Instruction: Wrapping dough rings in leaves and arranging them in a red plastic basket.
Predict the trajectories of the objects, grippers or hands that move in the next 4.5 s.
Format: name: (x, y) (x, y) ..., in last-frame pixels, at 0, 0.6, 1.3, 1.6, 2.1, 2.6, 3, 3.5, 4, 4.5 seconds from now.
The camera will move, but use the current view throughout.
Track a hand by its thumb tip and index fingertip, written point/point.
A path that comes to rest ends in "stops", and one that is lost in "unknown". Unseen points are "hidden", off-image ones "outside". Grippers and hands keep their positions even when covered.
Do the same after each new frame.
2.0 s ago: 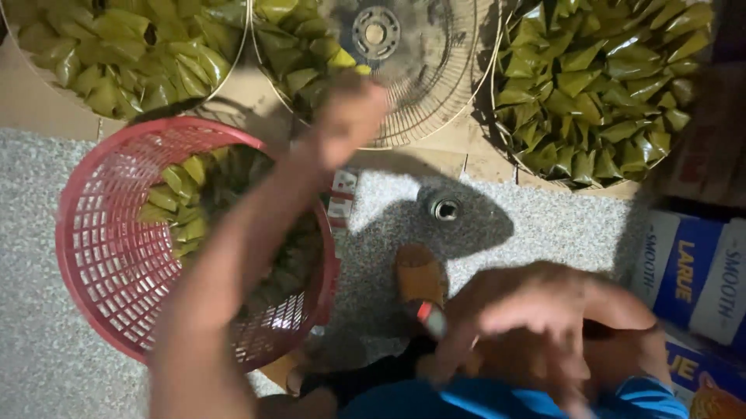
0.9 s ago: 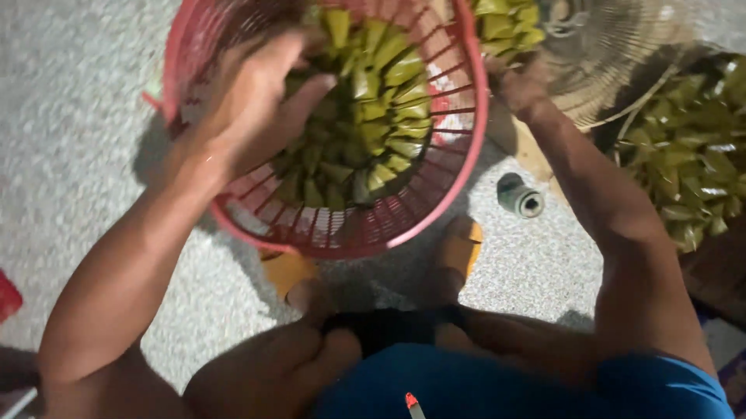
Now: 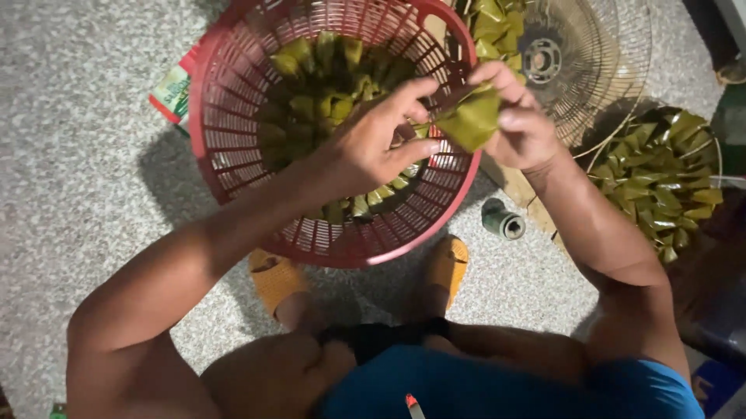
green leaf-wrapped parcel: (470, 118) (324, 130) (282, 176) hidden hidden hidden hidden hidden hidden hidden
green leaf-wrapped parcel: hidden hidden hidden hidden hidden (468, 82) (461, 87) (480, 85) (431, 126) (349, 120)
left hand: (429, 143)/(432, 85) (242, 90)/(245, 81) (232, 76)/(236, 96) (233, 94)/(238, 105) (235, 100)/(232, 78) (283, 88)/(286, 56) (318, 101)/(325, 83) (346, 126)/(351, 107) (415, 157)/(412, 86) (332, 105)/(329, 92)
right hand: (498, 119)/(475, 80) (317, 150)/(306, 120) (285, 196)/(289, 188) (283, 200)/(284, 187) (318, 154)/(308, 156) (478, 103)/(476, 77) (477, 110)/(469, 92) (479, 97)/(490, 90) (440, 148)/(452, 108) (349, 123)/(349, 79)

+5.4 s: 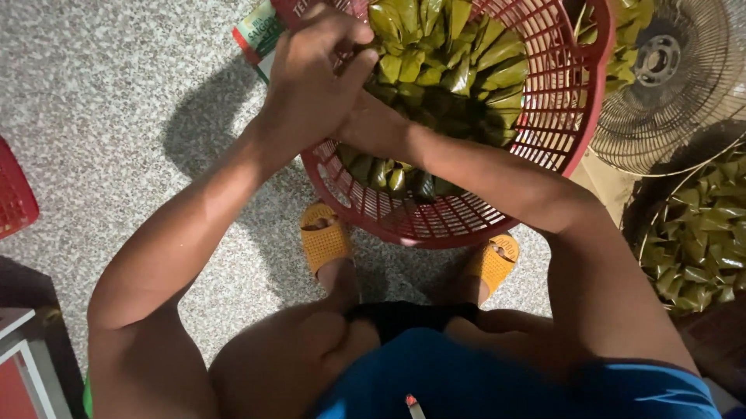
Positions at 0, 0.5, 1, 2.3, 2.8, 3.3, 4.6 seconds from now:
green leaf-wrapped parcel: hidden hidden (614, 45) (484, 75) (410, 56) (352, 99) hidden
left hand: (364, 53)/(368, 37) (370, 55)/(372, 35) (386, 51)/(395, 27) (467, 96)/(459, 37) (389, 61)/(385, 47) (335, 114)/(329, 113) (351, 63)/(357, 28)
right hand: (327, 126)/(304, 121) (341, 141)/(329, 129) (653, 17)/(651, 15) (499, 112)/(514, 63) (405, 72)/(416, 55) (346, 117)/(335, 86) (515, 58)/(514, 51)

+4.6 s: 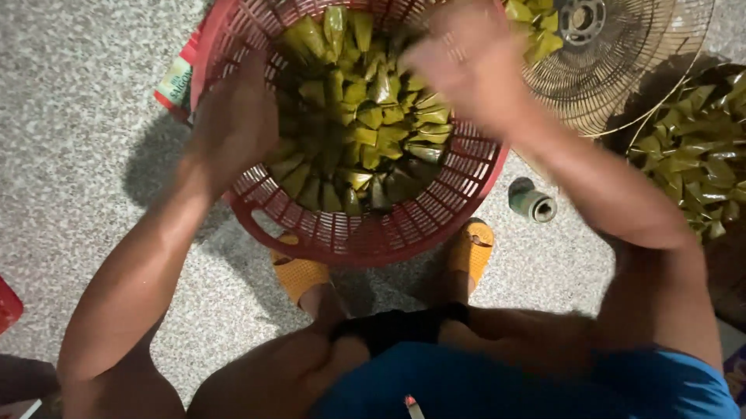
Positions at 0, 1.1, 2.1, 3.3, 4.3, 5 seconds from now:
green leaf-wrapped parcel: hidden (568, 44) (274, 128) (279, 128) (279, 128) hidden
green leaf-wrapped parcel: hidden hidden hidden (519, 19) (519, 61) (295, 86)
left hand: (264, 98)/(260, 64) (350, 123)/(347, 88) (236, 52)/(237, 59) (231, 72)/(221, 40) (388, 126)/(386, 85) (268, 96)/(262, 76)
right hand: (417, 54)/(414, 48) (568, 32)/(571, 33) (286, 130)/(263, 112) outside (536, 67)/(538, 39) (297, 122)/(283, 69)

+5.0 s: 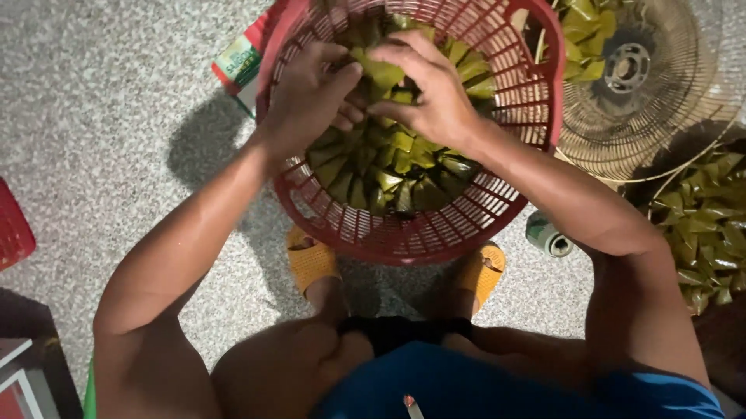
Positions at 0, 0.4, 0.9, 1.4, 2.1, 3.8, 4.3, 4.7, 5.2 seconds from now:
green leaf-wrapped parcel: (378, 72) (343, 84) hidden hidden hidden hidden hidden hidden hidden
green leaf-wrapped parcel: hidden hidden hidden hidden (583, 71) (375, 66) (333, 58) hidden hidden
left hand: (354, 74)/(347, 56) (327, 91)/(311, 53) (333, 99)/(323, 62) (335, 118)/(338, 105) (355, 114)/(361, 128) (305, 31)/(310, 36) (301, 49)/(299, 40) (302, 45)/(300, 37) (333, 46)/(332, 27)
right hand: (368, 107)/(372, 54) (334, 96)/(331, 74) (369, 87)/(364, 79) (448, 97)/(444, 110) (585, 93)/(597, 60) (371, 76)/(364, 45) (367, 75)/(335, 57) (386, 38)/(356, 39) (638, 38)/(649, 36)

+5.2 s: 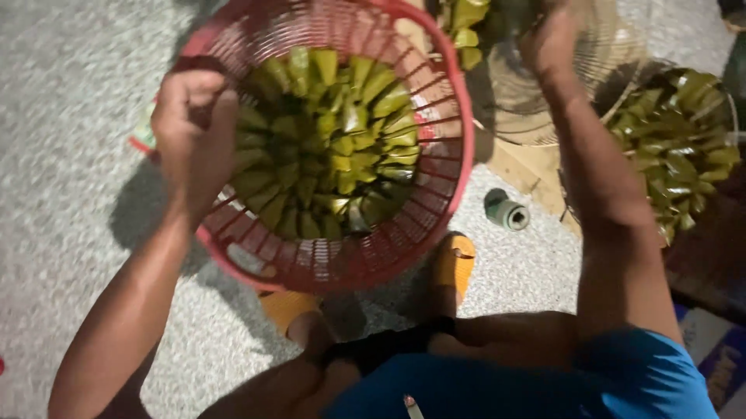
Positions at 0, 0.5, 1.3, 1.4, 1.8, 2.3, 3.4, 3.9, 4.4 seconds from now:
green leaf-wrapped parcel: hidden (462, 61) (423, 132) (414, 141) (386, 133) (341, 154) (304, 151) (307, 150) (310, 151)
left hand: (229, 102)/(220, 86) (283, 107)/(277, 90) (427, 141)/(416, 85) (412, 141)/(402, 101) (368, 137)/(367, 119) (313, 152)/(319, 151) (305, 160)/(303, 141) stops
right hand: (526, 13)/(534, 9) (459, 80)/(466, 47) (414, 145)/(432, 108) (406, 152)/(418, 115) (372, 146)/(384, 112) (357, 160)/(356, 143) (384, 152)/(366, 161) (341, 166)/(370, 164) (364, 173)/(368, 156)

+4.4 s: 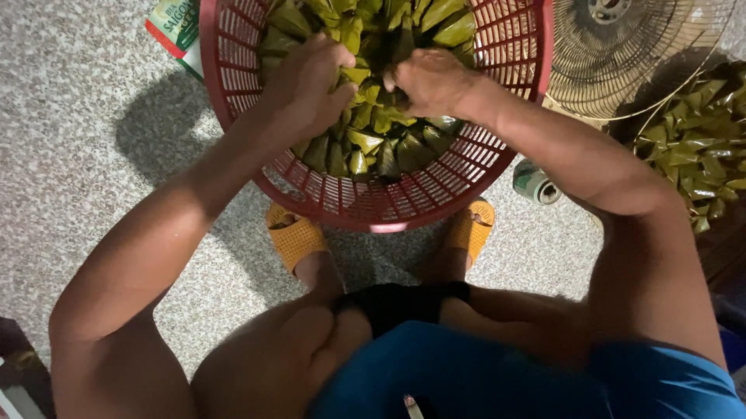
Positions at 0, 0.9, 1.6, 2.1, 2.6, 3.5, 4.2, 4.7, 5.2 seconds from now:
green leaf-wrapped parcel: hidden hidden hidden (538, 17) outside (343, 42) (338, 45) (340, 43) (319, 50)
left hand: (345, 87)/(346, 64) (346, 89)/(344, 70) (334, 82)/(335, 57) (350, 82)/(351, 58) (452, 87)/(448, 33) (355, 57)/(366, 18) (342, 61)/(344, 32) (343, 62)/(341, 38) (328, 68)/(330, 36)
right hand: (398, 115)/(406, 97) (413, 123)/(416, 138) unknown

